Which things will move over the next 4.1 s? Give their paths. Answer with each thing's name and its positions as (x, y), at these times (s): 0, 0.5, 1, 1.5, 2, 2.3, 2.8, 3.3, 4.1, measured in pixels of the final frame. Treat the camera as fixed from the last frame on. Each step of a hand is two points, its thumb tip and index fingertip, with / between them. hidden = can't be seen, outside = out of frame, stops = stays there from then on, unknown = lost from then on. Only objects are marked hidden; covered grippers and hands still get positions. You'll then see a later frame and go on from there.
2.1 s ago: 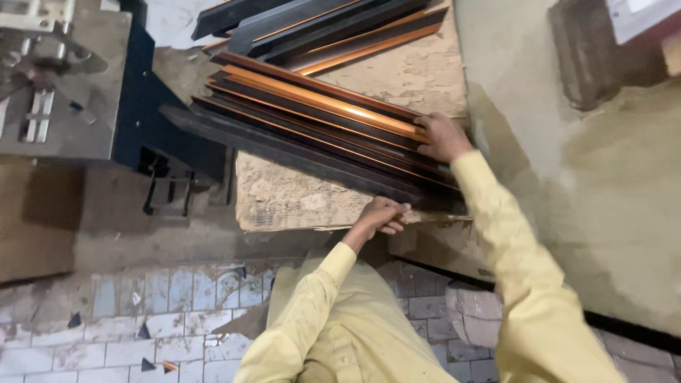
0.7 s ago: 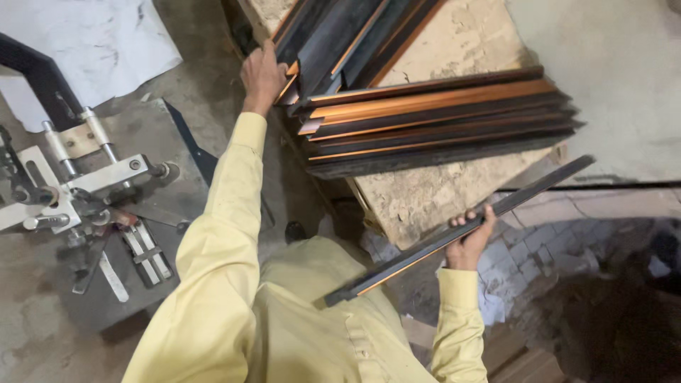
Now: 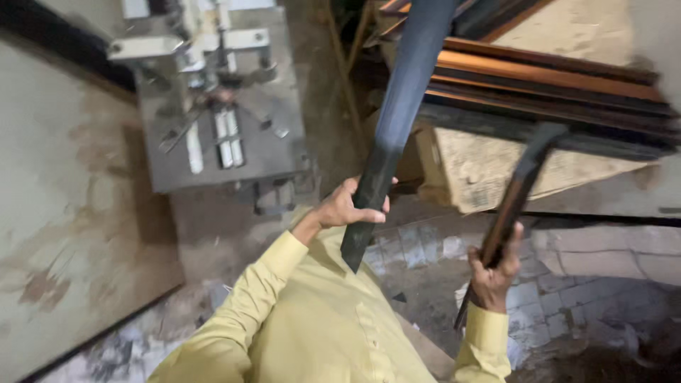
black and copper frame moulding strip: (508, 218) (370, 208) (356, 165) (339, 139) (344, 151) (335, 137) (356, 155) (352, 175) (345, 177)
black and copper frame moulding strip: (404, 101) (141, 146) (138, 188) (162, 199) (173, 211) (165, 209) (169, 229) (161, 184) (166, 186)
left hand: (377, 214)/(383, 181) (208, 229)/(182, 215) (157, 238)/(142, 228) (168, 244)/(148, 227) (175, 256)/(152, 235) (169, 267)/(142, 244) (167, 265)/(151, 236) (181, 203)/(157, 177) (234, 145)/(209, 120)
right hand: (471, 247)/(519, 222) (326, 199)/(330, 166) (329, 162)/(335, 134) (306, 136)/(315, 107) (296, 140)/(312, 112) (291, 128)/(302, 99) (295, 129)/(300, 100) (284, 138)/(290, 110) (277, 146)/(282, 119)

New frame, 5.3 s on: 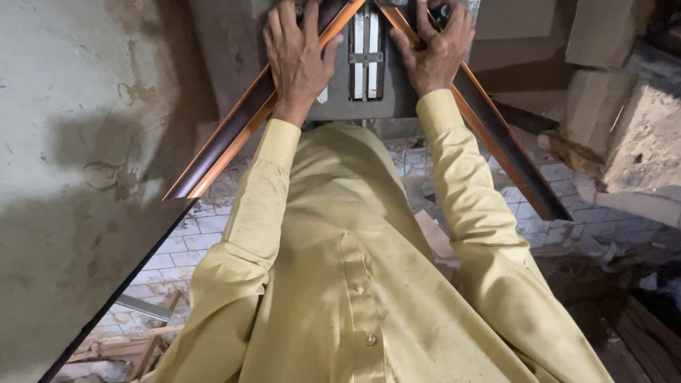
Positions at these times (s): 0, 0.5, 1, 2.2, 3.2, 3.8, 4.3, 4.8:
black and copper frame moulding strip: (471, 104) (472, 114) (473, 124) (472, 121) (466, 110) (468, 118) stops
black and copper frame moulding strip: (259, 96) (260, 110) (262, 123) (263, 124) (269, 104) (264, 113) stops

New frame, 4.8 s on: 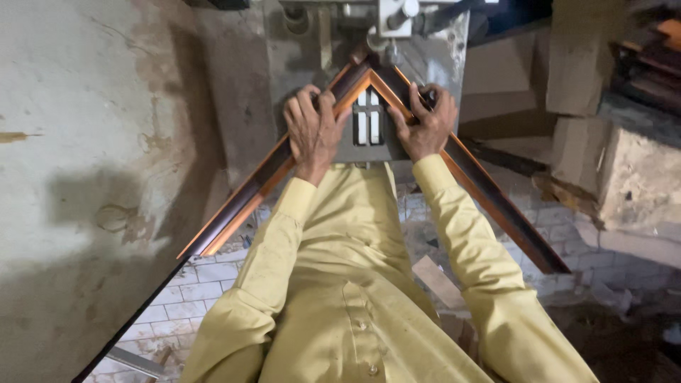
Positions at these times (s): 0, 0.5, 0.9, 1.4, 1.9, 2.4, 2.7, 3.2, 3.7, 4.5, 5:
black and copper frame moulding strip: (465, 165) (449, 154) (450, 156) (450, 159) (472, 162) (474, 138) (468, 147) (467, 151) (470, 152) (469, 147) (483, 166)
black and copper frame moulding strip: (275, 165) (278, 166) (277, 167) (281, 170) (280, 162) (281, 136) (280, 135) (278, 144) (278, 141) (278, 140) (287, 163)
left hand: (349, 111)/(329, 99) (343, 111)/(325, 97) (342, 109)/(321, 97) (343, 117)/(325, 106) (351, 110)/(332, 97) (359, 86)/(332, 60) (311, 132)/(281, 109) (317, 134)/(288, 114) (316, 135)/(286, 114) (317, 130)/(288, 106) (285, 204)/(263, 165)
right hand: (391, 111)/(413, 89) (386, 111)/(405, 91) (385, 110)/(403, 89) (385, 117)/(405, 97) (394, 108)/(418, 83) (395, 86)/(418, 57) (389, 89)/(415, 63) (389, 92)/(414, 66) (387, 93)/(410, 63) (388, 95)/(411, 61) (497, 199)/(521, 187)

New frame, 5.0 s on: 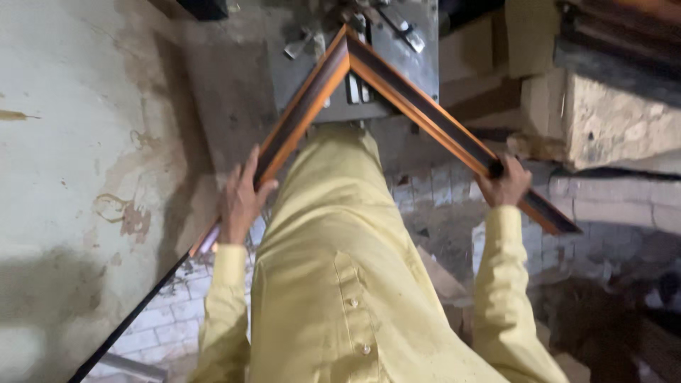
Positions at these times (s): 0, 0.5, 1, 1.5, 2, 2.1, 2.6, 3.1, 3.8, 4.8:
black and copper frame moulding strip: (458, 138) (386, 147) (227, 179) (172, 84) (159, 94) (163, 96) (175, 100) (214, 92) stops
black and copper frame moulding strip: (275, 151) (183, 225) (202, 210) (194, 159) (184, 168) (185, 167) (189, 171) (168, 175) stops
black and copper frame moulding strip: hidden hidden hidden hidden hidden hidden hidden (667, 88) (665, 99) outside
left hand: (276, 185)/(253, 146) (289, 188)/(212, 128) (164, 183)/(122, 186) (158, 151)/(153, 165) (149, 159)/(143, 170) (150, 161)/(144, 177) (152, 167)/(145, 173) (248, 170)/(241, 163) (530, 85)/(552, 34) (587, 28)/(601, 0)
right hand: (474, 168)/(493, 154) (275, 193)/(270, 179) (338, 186)/(327, 178) (462, 230)/(463, 212) (476, 235)/(478, 213) (477, 232)/(479, 210) (480, 237)/(481, 214) (500, 184)/(521, 169) (649, 80)/(667, 92) outside

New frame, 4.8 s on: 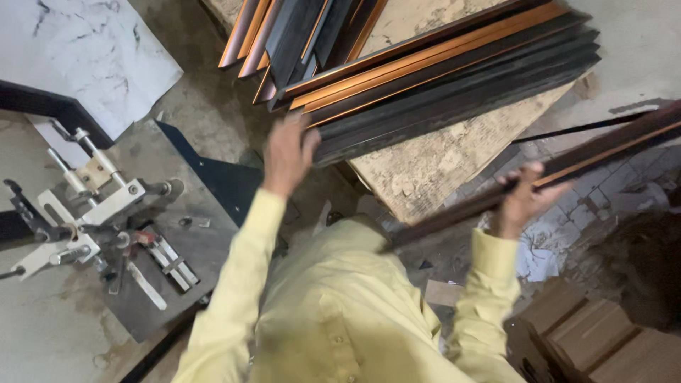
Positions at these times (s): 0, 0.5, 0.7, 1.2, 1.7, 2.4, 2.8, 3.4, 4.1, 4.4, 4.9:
black and copper frame moulding strip: (543, 178) (538, 200) (476, 201) (339, 228) (305, 267) (270, 244) (264, 242) (280, 255) (271, 256) (259, 264) (252, 268)
black and copper frame moulding strip: (293, 27) outside (297, 1) (238, 173) (162, 339) (157, 314) (162, 310) (171, 326) (169, 332) stops
left hand: (316, 136)/(306, 117) (319, 19)/(305, 5) (299, 106)/(286, 81) (210, 297)/(189, 278) (166, 366)/(134, 356) (171, 294)/(142, 282) (178, 251)/(144, 243) (185, 260)/(158, 259) (182, 262)/(147, 262) (186, 267)/(149, 266) (186, 272)/(156, 276)
right hand: (533, 168)/(568, 180) (524, 254)/(554, 244) (468, 250)/(500, 229) (379, 250)/(370, 208) (314, 262)/(299, 236) (249, 227)/(234, 209) (218, 221)/(204, 199) (226, 233)/(225, 216) (230, 233)/(220, 215) (222, 242)/(215, 219) (220, 248)/(215, 222)

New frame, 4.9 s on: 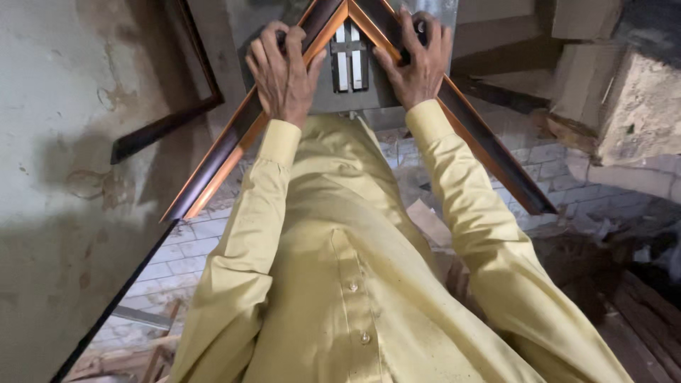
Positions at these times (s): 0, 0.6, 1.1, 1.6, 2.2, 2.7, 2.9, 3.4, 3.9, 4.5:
black and copper frame moulding strip: (452, 104) (450, 107) (458, 98) (463, 90) (458, 95) (455, 97) (456, 97) (455, 100) (465, 90) (464, 146)
black and copper frame moulding strip: (253, 115) (251, 115) (248, 111) (241, 101) (243, 108) (249, 100) (248, 102) (248, 100) (244, 93) (237, 134)
left hand: (324, 52)/(298, 30) (324, 56)/(298, 41) (326, 45)/(299, 15) (323, 26)/outside (286, 86)/(246, 63) (286, 92)/(247, 70) (288, 92)/(248, 69) (285, 95)/(247, 72) (261, 118)/(222, 81) (224, 192)/(161, 159)
right hand: (374, 50)/(405, 8) (375, 53)/(405, 12) (377, 40)/outside (371, 25)/outside (373, 26)/outside (367, 36)/outside (367, 36)/outside (367, 41)/(392, 4) (426, 88)/(472, 44) (474, 138)/(479, 133)

